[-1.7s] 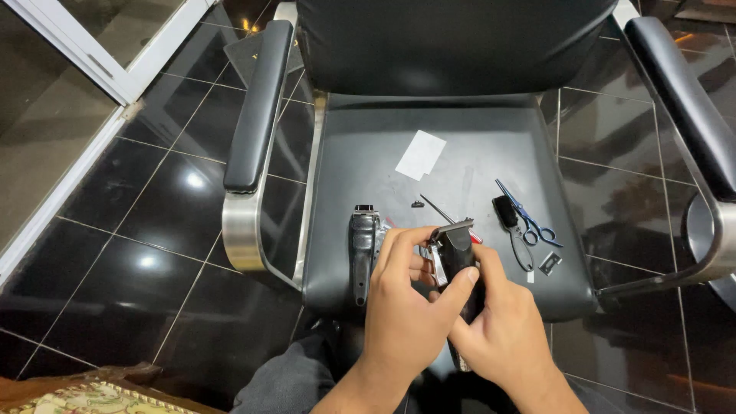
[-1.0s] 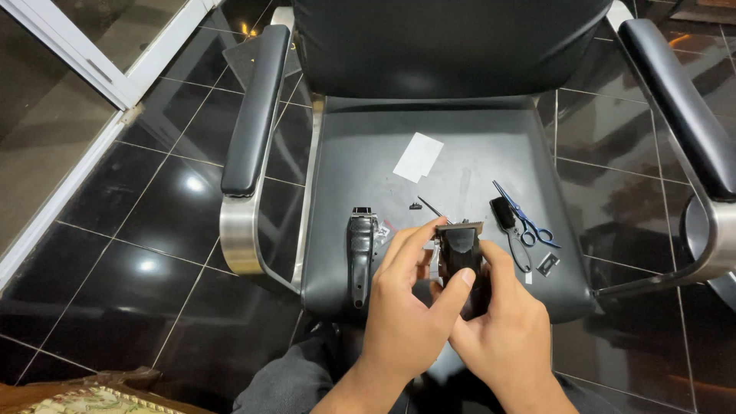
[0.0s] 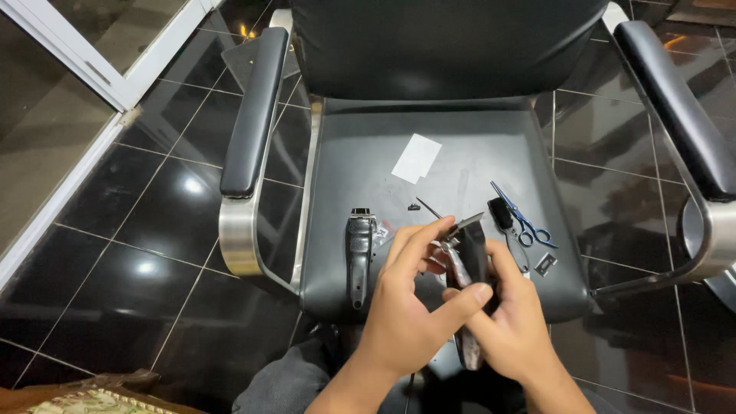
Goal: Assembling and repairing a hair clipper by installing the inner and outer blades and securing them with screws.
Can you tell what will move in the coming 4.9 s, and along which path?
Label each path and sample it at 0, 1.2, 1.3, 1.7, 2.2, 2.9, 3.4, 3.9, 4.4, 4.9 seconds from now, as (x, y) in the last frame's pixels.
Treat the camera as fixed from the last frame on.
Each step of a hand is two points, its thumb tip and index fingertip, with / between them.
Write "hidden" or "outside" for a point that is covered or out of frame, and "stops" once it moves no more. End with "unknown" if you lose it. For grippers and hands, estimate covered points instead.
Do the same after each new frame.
black hair clipper with toothed blade: (469, 276) (439, 272) (445, 278) (456, 304) (452, 306) (447, 303) (448, 301) stops
black-handled screwdriver: hidden (558, 270) (573, 279) (566, 342) (544, 359) (538, 356) (534, 353) (533, 350) (525, 345) (522, 341)
left hand: (479, 293)/(452, 221) (470, 277)/(452, 250) (475, 285)/(464, 257) (473, 320)/(476, 289) (462, 301)/(472, 293) (458, 296)/(464, 289) (458, 291)/(460, 285) stops
right hand: (452, 296)/(460, 247) (564, 245)/(573, 234) (613, 250)/(610, 247) (657, 352)/(609, 339) (615, 375)/(568, 356) (605, 381)/(554, 352) (579, 358)/(557, 351) (571, 370)/(552, 348) (570, 378)/(549, 359) (552, 374)/(562, 358)

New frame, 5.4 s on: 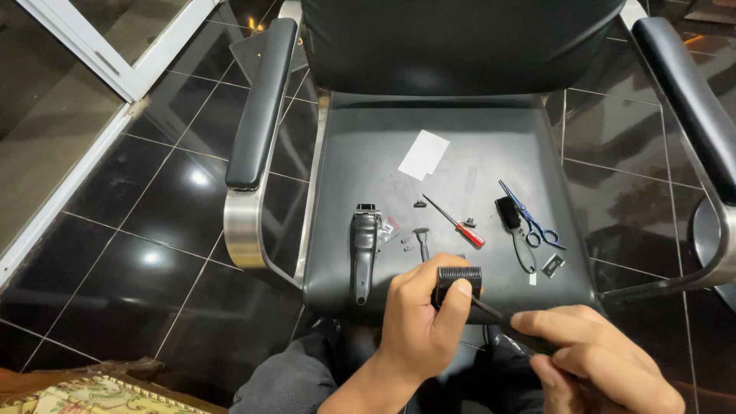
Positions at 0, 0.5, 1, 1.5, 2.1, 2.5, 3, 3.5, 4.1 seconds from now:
black hair clipper with toothed blade: (455, 291) (461, 295) (458, 295) (465, 299) (467, 300) (466, 297) (467, 296) (464, 295) (463, 314)
black-handled screwdriver: (529, 335) (555, 340) (555, 352) (544, 340) (535, 341) (531, 339) (532, 334) (530, 325) (648, 337)
left hand: (464, 279)/(468, 279) (471, 286)/(477, 289) (467, 288)/(479, 294) (443, 279)/(481, 296) (445, 280)/(475, 294) (443, 270)/(474, 295) (441, 270)/(474, 293) (443, 269)/(471, 290) (467, 307)/(483, 303)
right hand: (532, 345)/(560, 367) (560, 350)/(630, 316) (556, 367)/(615, 324) (552, 351)/(611, 315) (531, 354)/(590, 319) (527, 360)/(569, 322) (524, 346)/(585, 318) (544, 339)/(586, 296) (660, 338)/(679, 295)

